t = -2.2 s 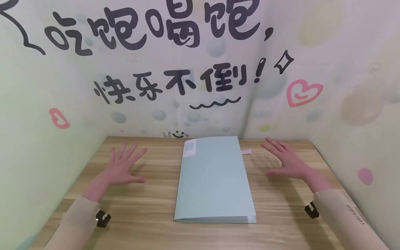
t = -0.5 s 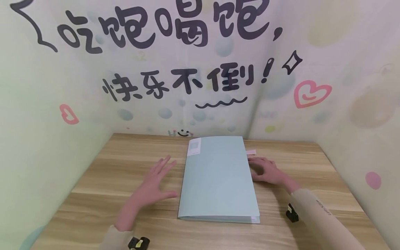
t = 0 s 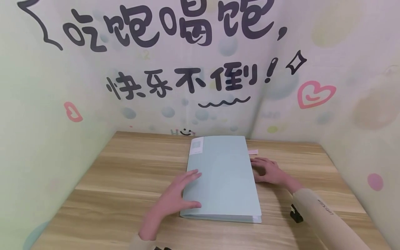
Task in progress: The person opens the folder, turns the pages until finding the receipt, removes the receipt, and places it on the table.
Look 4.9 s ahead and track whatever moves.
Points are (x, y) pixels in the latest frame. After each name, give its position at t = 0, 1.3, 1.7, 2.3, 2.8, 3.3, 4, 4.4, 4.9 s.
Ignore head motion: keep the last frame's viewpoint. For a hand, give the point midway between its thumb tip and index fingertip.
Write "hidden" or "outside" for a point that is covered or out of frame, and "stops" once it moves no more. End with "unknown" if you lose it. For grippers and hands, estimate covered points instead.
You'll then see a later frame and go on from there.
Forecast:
light blue folder: (220, 178) (214, 173) (206, 171) (190, 174) (183, 172) stops
left hand: (201, 189) (194, 199) (186, 198) (175, 197) (169, 191) (161, 174) (132, 169) (118, 172) (111, 180)

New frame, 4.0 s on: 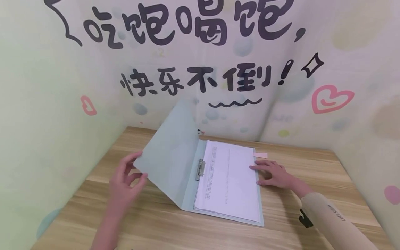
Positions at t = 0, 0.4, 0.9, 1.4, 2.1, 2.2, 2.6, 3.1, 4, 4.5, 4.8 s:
left hand: (143, 165) (129, 167) (121, 174) (124, 180) (127, 187) (128, 188) (133, 187) (141, 187) (146, 187) stops
right hand: (253, 175) (253, 175) (253, 175) (253, 174) (253, 174) (253, 174) (253, 174) (254, 159) (250, 156) (250, 155) (250, 150)

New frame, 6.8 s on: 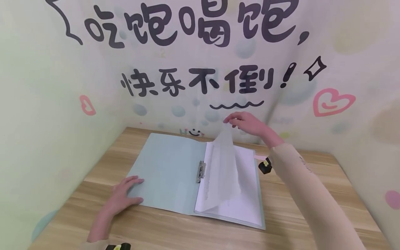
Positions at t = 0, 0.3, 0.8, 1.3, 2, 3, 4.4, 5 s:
white printed sheet: (223, 169) (213, 169) (197, 166) (184, 169) (178, 173) stops
left hand: (143, 190) (143, 190) (143, 190) (143, 190) (142, 190) (148, 187) (155, 190) (157, 191)
right hand: (226, 122) (214, 124) (194, 131) (183, 137) (172, 149) (169, 157) (222, 149) (244, 153)

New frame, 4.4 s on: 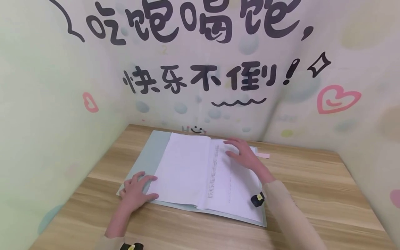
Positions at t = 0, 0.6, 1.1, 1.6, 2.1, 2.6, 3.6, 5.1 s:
white printed sheet: (234, 178) (234, 178) (234, 178) (234, 178) (234, 179) (235, 178) (235, 176) (228, 167)
right hand: (224, 147) (246, 150) (253, 153) (252, 156) (253, 157) (253, 154) (254, 151) (240, 127)

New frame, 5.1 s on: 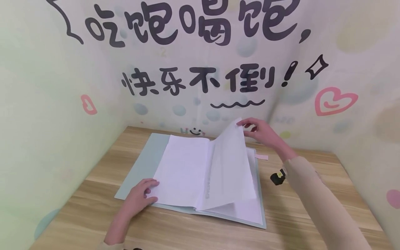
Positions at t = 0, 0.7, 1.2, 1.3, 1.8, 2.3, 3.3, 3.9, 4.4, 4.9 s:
white printed sheet: (229, 169) (209, 168) (197, 168) (195, 169) (180, 170) stops
left hand: (157, 191) (155, 191) (153, 186) (153, 187) (149, 184) (149, 186) (147, 189) (150, 189) stops
right hand: (239, 129) (210, 119) (188, 122) (185, 123) (173, 133) (171, 141) (169, 152) (168, 156) stops

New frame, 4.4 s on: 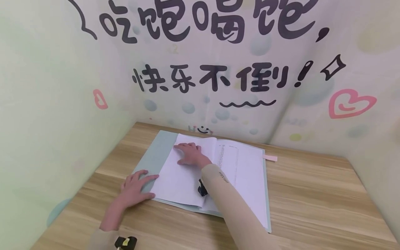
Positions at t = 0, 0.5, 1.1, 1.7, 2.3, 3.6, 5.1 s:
right hand: (175, 154) (175, 156) (179, 150) (204, 135) (236, 136) (257, 160) (258, 153)

